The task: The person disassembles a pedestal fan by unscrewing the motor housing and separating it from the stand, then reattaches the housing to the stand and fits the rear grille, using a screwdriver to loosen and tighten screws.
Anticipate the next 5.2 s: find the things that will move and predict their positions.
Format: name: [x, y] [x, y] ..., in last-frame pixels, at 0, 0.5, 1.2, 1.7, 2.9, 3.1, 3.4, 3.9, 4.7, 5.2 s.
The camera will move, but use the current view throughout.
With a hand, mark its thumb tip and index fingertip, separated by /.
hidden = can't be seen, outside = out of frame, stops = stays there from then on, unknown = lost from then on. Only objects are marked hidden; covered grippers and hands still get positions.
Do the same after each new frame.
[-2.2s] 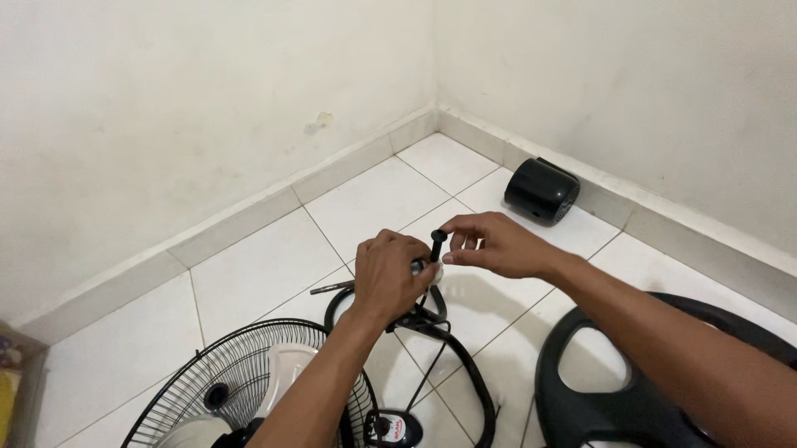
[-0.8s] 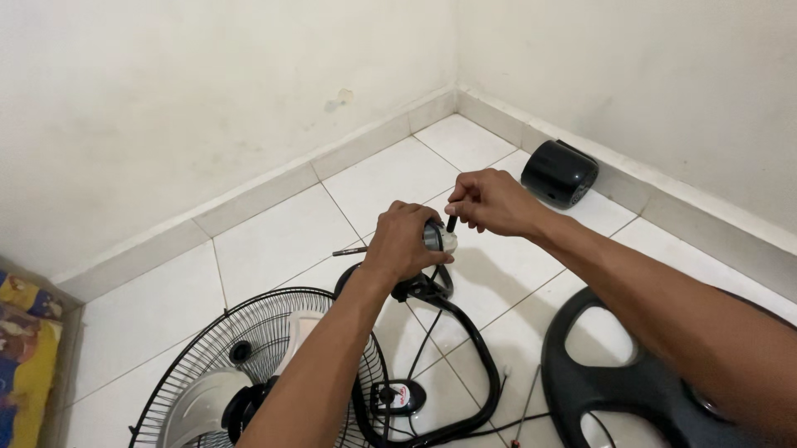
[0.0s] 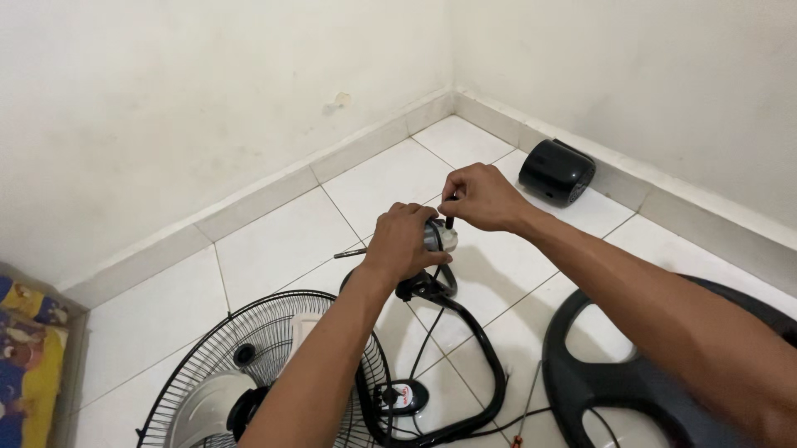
black plastic motor housing: [555, 172] [555, 172] [550, 164] [578, 189] [495, 205] [495, 216] [507, 180] [512, 208] [496, 241] [505, 203]
silver fan motor on black tube stand: [418, 240] [418, 232] [419, 228] [422, 224] [397, 271] [397, 271] [397, 271] [397, 271] [392, 260] [389, 261]
left hand: [445, 263]/[433, 219] [468, 241]/[443, 195] [453, 224]/[445, 213] [457, 222]/[445, 212] [441, 171]/[448, 192] [434, 188]/[448, 199] [420, 182]/[434, 193] [433, 314]/[410, 292] [433, 295]/[433, 283] [389, 217]/[371, 206]
right hand: [444, 212]/[452, 210] [533, 181]/[550, 163] [544, 199]/[580, 159] [566, 215]/[613, 172] [566, 138]/[536, 166] [547, 145]/[525, 200] [556, 143]/[548, 127] [551, 220]/[572, 170] [520, 296]/[529, 202] [544, 238]/[533, 149]

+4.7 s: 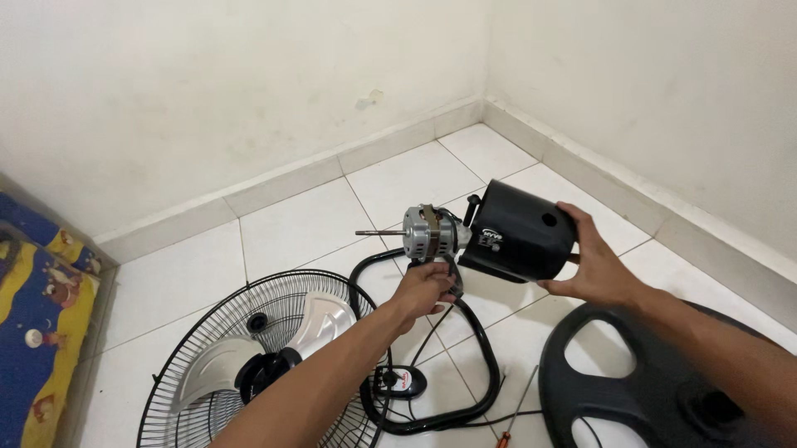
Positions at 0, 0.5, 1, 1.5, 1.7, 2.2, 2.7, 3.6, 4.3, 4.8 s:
black plastic motor housing: [518, 233] [530, 198] [512, 187] [510, 168] [502, 183] [486, 215] [473, 219] [463, 222] [468, 222] [472, 226]
silver fan motor on black tube stand: [428, 233] [430, 228] [431, 226] [434, 223] [434, 222] [430, 221] [425, 224] [429, 206] [438, 226] [445, 224]
left hand: [452, 279]/[452, 270] [423, 200]/[405, 190] [418, 198]/[413, 201] [419, 200]/[414, 202] [421, 202]/[413, 200] [423, 197]/[420, 201] [429, 199]/[416, 199] [455, 214]/[416, 188] [470, 203]/[432, 185] [476, 193]/[463, 168]
right hand: [536, 286]/[553, 200] [564, 232]/[561, 151] [548, 217]/[537, 135] [556, 189]/[546, 110] [544, 201]/[527, 121] [528, 232]/[501, 161] [516, 241]/[502, 171] [501, 221]/[493, 173] [490, 198]/[492, 179] [496, 194]/[491, 190]

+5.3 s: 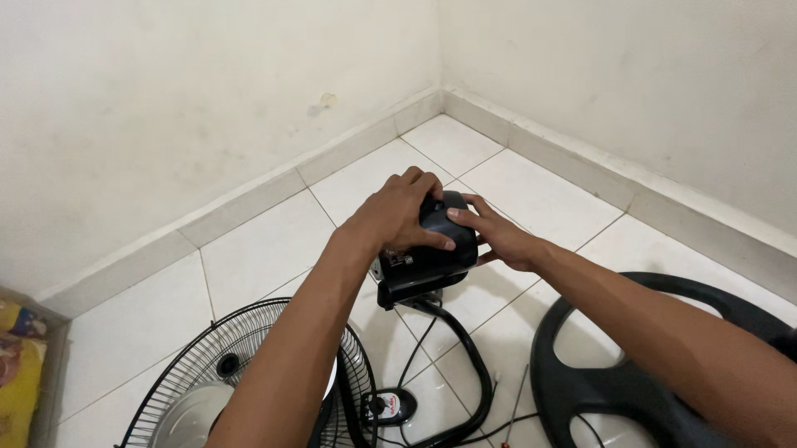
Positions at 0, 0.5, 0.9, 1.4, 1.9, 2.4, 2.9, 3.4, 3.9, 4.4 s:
orange-handled screwdriver: [514, 413] [514, 413] [514, 413] [514, 413] [514, 413] [514, 413] [527, 413] [549, 151] [502, 138] [466, 147]
left hand: [447, 253]/[434, 201] [446, 267]/[432, 205] [455, 263]/[438, 201] [457, 261]/[431, 200] [448, 250]/[422, 202] [455, 251]/[411, 187] [446, 248]/[412, 194] [452, 252]/[421, 190] [457, 279]/[426, 184] [453, 276]/[422, 186]
right hand: [453, 212]/[451, 201] [450, 213]/[453, 200] [454, 207]/[449, 199] [447, 214]/[443, 192] [453, 208]/[439, 198] [500, 352]/[519, 350] [510, 374]/[523, 380] [492, 178]/[492, 174] [473, 181]/[479, 180] [448, 187]/[456, 184]

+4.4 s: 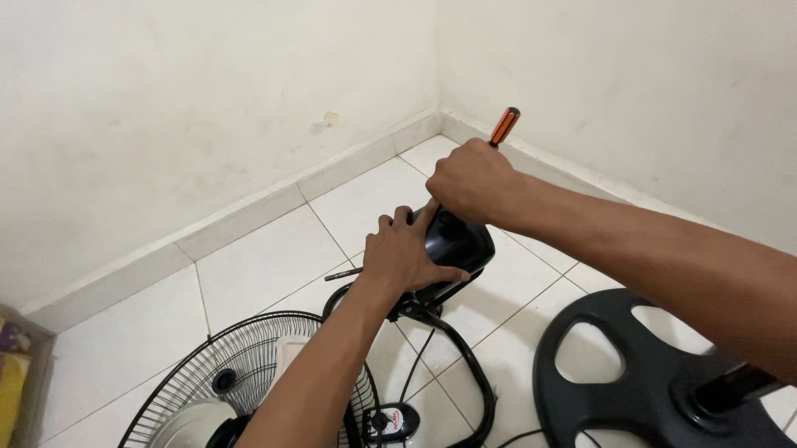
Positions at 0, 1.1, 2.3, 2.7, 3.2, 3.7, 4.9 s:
black plastic motor housing: [448, 253] [449, 252] [440, 246] [437, 244] [439, 240] [440, 245] [445, 257]
orange-handled screwdriver: [481, 162] [468, 163] [511, 233] [529, 244] [513, 269] [507, 260] [518, 257]
left hand: [464, 283]/[435, 199] [463, 276]/[432, 218] [456, 274]/[427, 205] [450, 277]/[429, 201] [446, 259]/[426, 201] [443, 222]/[426, 200] [439, 214]/[442, 206]
right hand: [460, 199]/[467, 197] [444, 205]/[450, 202] [477, 236]/[473, 234] [460, 231]/[473, 239] [458, 237]/[465, 247] [462, 234]/[464, 239] [468, 234]/[468, 238]

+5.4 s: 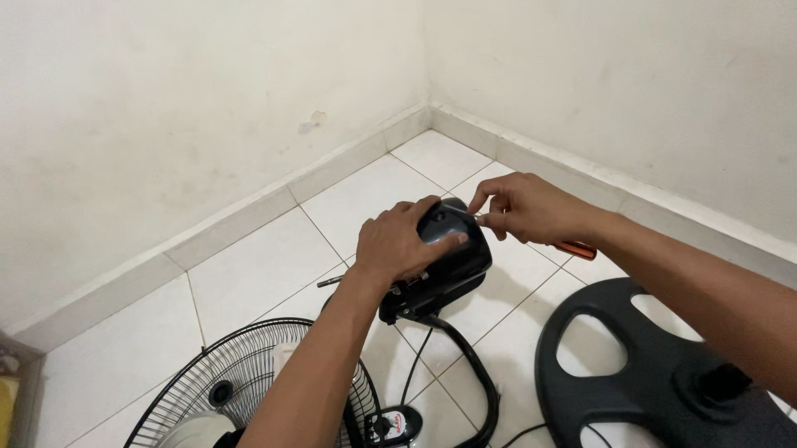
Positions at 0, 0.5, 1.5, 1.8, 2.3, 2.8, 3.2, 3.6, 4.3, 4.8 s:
black plastic motor housing: [441, 256] [434, 254] [441, 243] [441, 245] [443, 248] [437, 249] [429, 246] [422, 248] stops
orange-handled screwdriver: [523, 233] [520, 185] [500, 236] [505, 241] [504, 237] [493, 241] [481, 240] [466, 239] [475, 223] [478, 247]
left hand: [462, 242]/[436, 206] [464, 251]/[437, 204] [455, 252]/[412, 199] [453, 259]/[403, 198] [448, 264]/[405, 204] [446, 270]/[412, 203] [440, 264]/[406, 199] [431, 236]/[391, 201] [425, 252]/[384, 221] [435, 261]/[383, 199]
right hand: [486, 217]/[476, 217] [496, 197]/[476, 196] [460, 204]/[456, 224] [461, 209]/[459, 228] [458, 209]/[460, 220] [446, 213]/[450, 233] [448, 215]/[452, 238] [442, 213]/[459, 235] [441, 211]/[437, 222] [443, 213]/[443, 247]

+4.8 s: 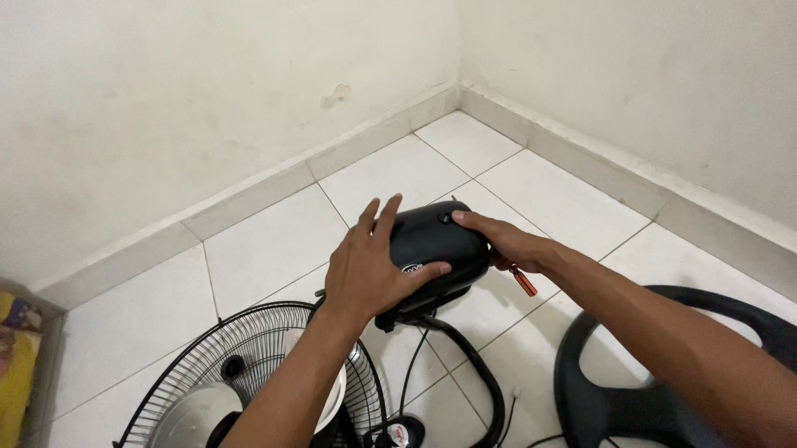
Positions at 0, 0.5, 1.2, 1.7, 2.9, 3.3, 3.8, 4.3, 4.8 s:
black plastic motor housing: [435, 255] [429, 262] [437, 263] [437, 266] [435, 271] [433, 270] [417, 276] [420, 268] [492, 229]
orange-handled screwdriver: [499, 253] [505, 272] [505, 257] [504, 264] [499, 268] [496, 275] [479, 306] [484, 293] [554, 285]
silver fan motor on black tube stand: hidden [377, 263] [388, 286] [385, 301] [383, 300] [376, 298] [371, 282] [367, 267] [443, 210]
left hand: [449, 271]/[395, 196] [428, 263]/[367, 212] [412, 234]/[394, 214] [450, 262]/[445, 218] [469, 265]/[451, 223] [466, 271]/[440, 230] [450, 268]/[418, 228] [419, 264]/[377, 260] [485, 228]/[439, 176]
right hand: [462, 214]/[460, 249] [466, 221]/[461, 255] [461, 217]/[459, 242] [462, 216]/[460, 256] [462, 220]/[453, 250] [469, 232]/[483, 266] [467, 246]/[467, 293] [471, 238]/[468, 279] [549, 221]/[525, 245]

